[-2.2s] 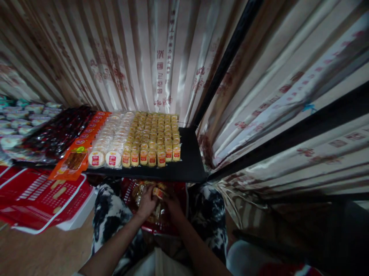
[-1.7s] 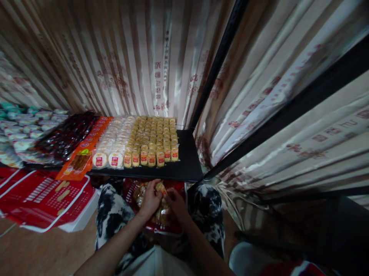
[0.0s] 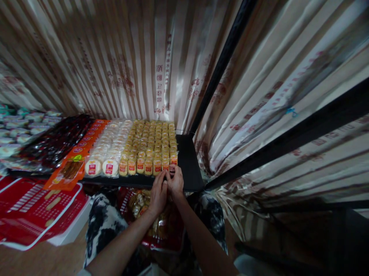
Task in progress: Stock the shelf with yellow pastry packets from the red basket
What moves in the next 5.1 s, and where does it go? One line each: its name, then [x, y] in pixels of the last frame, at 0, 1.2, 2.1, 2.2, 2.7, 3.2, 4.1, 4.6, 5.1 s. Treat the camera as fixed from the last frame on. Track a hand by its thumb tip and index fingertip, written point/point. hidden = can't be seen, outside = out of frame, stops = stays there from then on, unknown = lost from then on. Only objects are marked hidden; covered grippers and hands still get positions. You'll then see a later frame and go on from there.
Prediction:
yellow pastry packet with red label: [172, 169] [165, 168] hidden hidden hidden [164, 169] stops
left hand: [164, 182]/[167, 172] [159, 179]/[161, 170] [141, 177]/[140, 167] [140, 177]/[139, 167] [138, 175]/[138, 166] [138, 174]/[137, 164] [138, 172]/[137, 162] stops
right hand: [168, 171]/[169, 168] [168, 171]/[167, 170] [142, 159]/[142, 151] [135, 156]/[137, 147] [127, 149]/[134, 143] [128, 142]/[135, 136] [125, 136]/[131, 130] [129, 134]/[137, 130] [129, 131]/[136, 129]

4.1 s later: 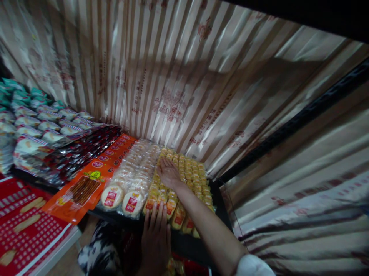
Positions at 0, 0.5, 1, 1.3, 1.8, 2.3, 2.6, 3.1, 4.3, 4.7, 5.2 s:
left hand: [166, 224]/[167, 208] [167, 224]/[168, 208] [167, 222]/[167, 207] [167, 222]/[167, 206] [167, 222]/[167, 206] [167, 221]/[167, 204] [167, 220]/[166, 205] [165, 221]/[166, 205] [166, 222]/[166, 204] [165, 226]/[168, 211] [170, 232]/[173, 216]
right hand: [157, 167]/[161, 160] [160, 164]/[166, 161] [161, 162]/[164, 160] [162, 160]/[166, 158] [165, 154]/[166, 156] [167, 151]/[167, 153] [173, 149]/[169, 154] [169, 161]/[166, 170] [185, 187]/[174, 186] [176, 213]/[168, 209] [179, 191]/[172, 186]

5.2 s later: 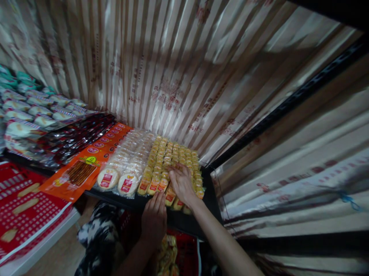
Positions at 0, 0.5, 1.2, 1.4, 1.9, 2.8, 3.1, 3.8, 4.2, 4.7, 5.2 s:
right hand: [171, 172]/[166, 169] [171, 161]/[165, 167] [174, 156]/[169, 162] [174, 154]/[169, 159] [178, 151]/[173, 156] [173, 146]/[169, 150] [172, 144]/[168, 149] [176, 141]/[170, 146] [176, 139]/[171, 144] [176, 138]/[171, 143] [175, 207]/[170, 196]

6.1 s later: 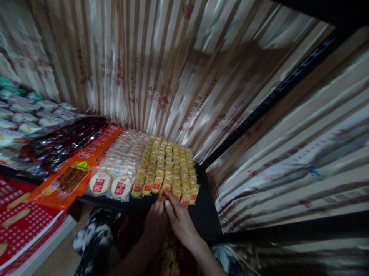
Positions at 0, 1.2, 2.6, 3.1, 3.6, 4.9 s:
left hand: [166, 213]/[170, 202] [166, 209]/[169, 197] [170, 207]/[169, 195] [169, 206]/[169, 194] [170, 206]/[169, 194] [174, 218]/[177, 206]
right hand: [165, 202]/[163, 191] [168, 157]/[166, 161] [169, 144]/[167, 150] [169, 142]/[166, 146] [168, 141]/[166, 143] [176, 208]/[171, 196]

